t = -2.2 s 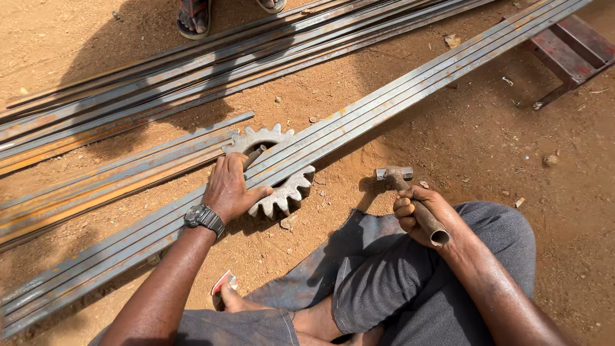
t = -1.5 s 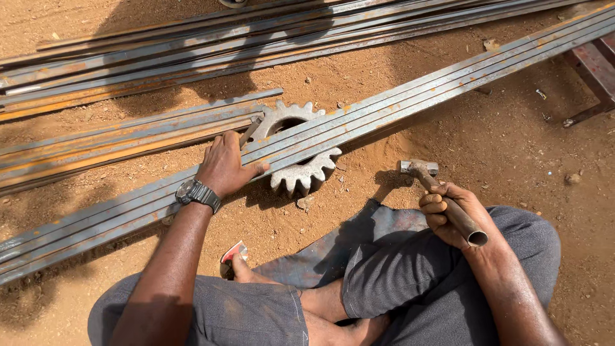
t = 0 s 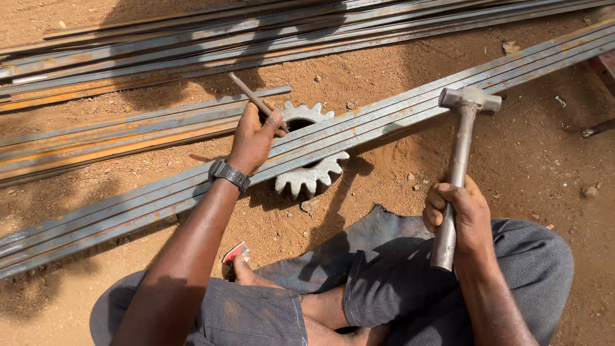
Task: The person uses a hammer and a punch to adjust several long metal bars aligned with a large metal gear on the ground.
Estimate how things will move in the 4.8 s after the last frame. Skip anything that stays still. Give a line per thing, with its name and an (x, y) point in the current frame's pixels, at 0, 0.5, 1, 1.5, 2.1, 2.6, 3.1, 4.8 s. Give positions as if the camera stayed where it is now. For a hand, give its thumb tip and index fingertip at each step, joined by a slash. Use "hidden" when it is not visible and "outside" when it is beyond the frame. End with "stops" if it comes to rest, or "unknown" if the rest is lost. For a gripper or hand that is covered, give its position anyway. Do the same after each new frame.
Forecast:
steel hammer with pipe handle: (458, 163) (428, 164) (423, 161) (533, 101) (426, 160) (420, 185) (419, 182) hidden
metal punch: (257, 100) (307, 91) (310, 91) (323, 102) (318, 86) (321, 93) (322, 93) hidden
left hand: (277, 116)/(273, 114) (320, 105)/(318, 102) (324, 108)/(318, 105) (326, 115)/(320, 112) (332, 104)/(323, 105) (332, 111)/(324, 112) (334, 114)/(326, 112) unknown
right hand: (445, 190)/(446, 183) (410, 199)/(412, 195) (407, 203)/(409, 200) (483, 182)/(467, 178) (424, 178)/(424, 197) (417, 195)/(418, 213) (416, 198)/(416, 213) unknown

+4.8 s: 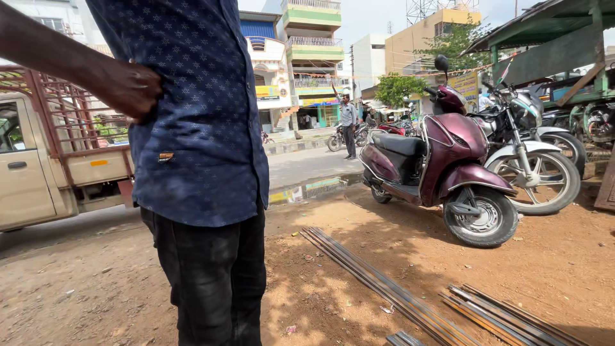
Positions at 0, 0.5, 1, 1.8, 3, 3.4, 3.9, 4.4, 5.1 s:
left hand: (204, 218)/(199, 214) (342, 282)/(340, 273) outside outside outside outside outside outside outside

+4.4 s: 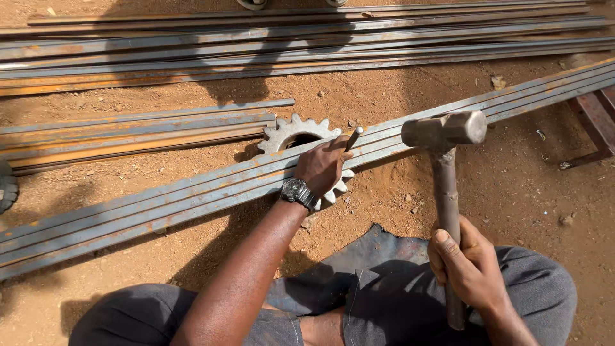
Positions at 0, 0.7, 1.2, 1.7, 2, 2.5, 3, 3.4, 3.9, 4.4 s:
steel hammer with pipe handle: (448, 207) (449, 226) (445, 242) (447, 244) (444, 246) outside (465, 209) (495, 218) (480, 223) (487, 219)
metal punch: (352, 140) (339, 133) (345, 135) (346, 136) (347, 137) (357, 145) (348, 139) (341, 137) (425, 100) (428, 104)
bunch of four long metal bars: (365, 146) (365, 146) (365, 146) (365, 146) (365, 146) (365, 146) (365, 146) (365, 146) (370, 136) (347, 149)
left hand: (343, 152)/(346, 136) (342, 148)/(339, 147) (356, 154)/(345, 152) (357, 155)/(350, 151) (357, 156)/(351, 152) (354, 162)/(355, 148) (352, 151)/(344, 149) (347, 148)/(339, 140) (420, 148)/(405, 107) (420, 146)/(408, 113)
right hand: (444, 233)/(438, 237) (442, 230)/(442, 252) (440, 239)/(442, 258) (439, 241)/(439, 259) (436, 244)/(437, 262) (587, 280)/(551, 252) (466, 213)/(464, 237) (491, 200)/(491, 206) (484, 211)/(476, 212) (487, 205)/(476, 201)

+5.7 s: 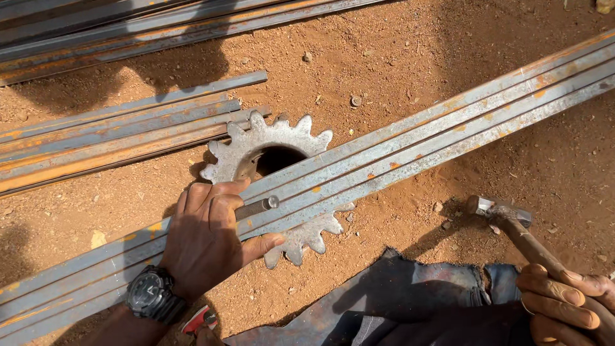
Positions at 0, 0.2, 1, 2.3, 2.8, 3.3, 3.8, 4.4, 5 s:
steel hammer with pipe handle: (543, 261) (543, 261) outside (565, 301) (507, 288) (384, 275) (449, 317) (460, 289) (462, 274)
metal punch: (252, 209) (248, 208) (264, 101) (287, 119) (310, 123) (311, 126) (296, 127) (306, 114) (309, 120)
left hand: (276, 246)/(234, 204) (278, 248)/(234, 202) (296, 133)/(282, 127) (312, 148)/(302, 139) (319, 151)/(307, 137) (311, 147)/(307, 126) (320, 159)/(306, 149) (325, 156)/(308, 149) (325, 161)/(306, 153)
right hand: (572, 271)/(548, 276) (570, 270)/(541, 272) outside/(552, 340) (520, 331)/(521, 310) (484, 338)/(471, 321) (390, 307)/(409, 297) (441, 315)/(436, 337) (465, 294)/(446, 312) (468, 288)/(450, 306)

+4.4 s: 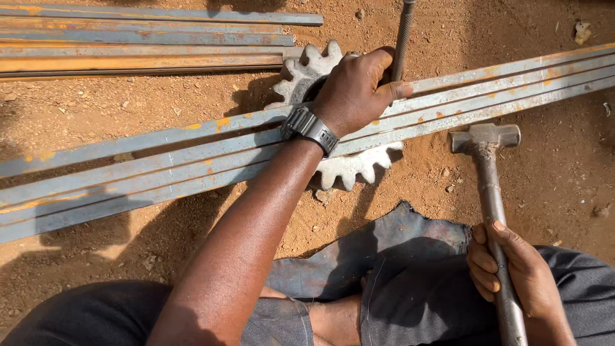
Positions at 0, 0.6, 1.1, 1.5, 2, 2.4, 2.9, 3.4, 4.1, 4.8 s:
steel hammer with pipe handle: (495, 219) (495, 209) (498, 214) (497, 236) (524, 241) (525, 239) (520, 239) (584, 215) (526, 226) (500, 239)
metal punch: (401, 46) (406, 50) (403, 54) (391, 53) (368, 30) (384, 49) (387, 51) (389, 65) (380, 40) (396, 60)
left hand: (409, 89)/(388, 83) (413, 91)/(390, 84) (413, 92)/(389, 84) (406, 87)/(383, 81) (395, 60)/(383, 55) (402, 82)/(388, 72) (403, 89)/(382, 82) (396, 93)/(379, 79) (395, 80)/(380, 75) (415, 94)/(394, 85)
right hand: (501, 222)/(479, 239) (501, 219)/(481, 236) (501, 223)/(481, 239) (497, 241)/(486, 261) (525, 271)/(503, 284) (529, 282)/(504, 288) (516, 280)/(498, 282) (572, 264)/(546, 260) (526, 230)/(505, 247) (501, 251)/(488, 267)

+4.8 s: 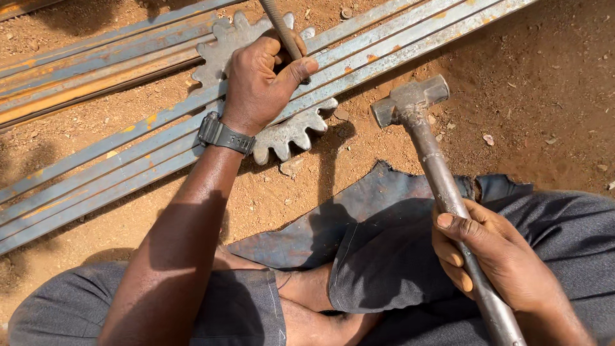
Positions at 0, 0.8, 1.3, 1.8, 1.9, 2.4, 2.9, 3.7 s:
steel hammer with pipe handle: (448, 200) (448, 202) outside (448, 158) (462, 176) (480, 185) (476, 153) (440, 148)
metal punch: (285, 37) (291, 42) (314, 54) (291, 35) (285, 29) (256, 32) (292, 36) (310, 58)
left hand: (316, 65)/(299, 60) (319, 76)/(303, 72) (324, 78)/(314, 57) (315, 61)/(302, 63) (313, 57)/(301, 57) (297, 59)/(285, 55) (313, 61)/(303, 57) (320, 73)/(311, 52)
right hand: (443, 213)/(440, 231) (441, 224)/(439, 231) (579, 277)/(566, 252) (434, 190)/(443, 203) (452, 197)/(456, 212) (483, 179)/(463, 180) (491, 168)/(471, 169) (433, 196)/(429, 193)

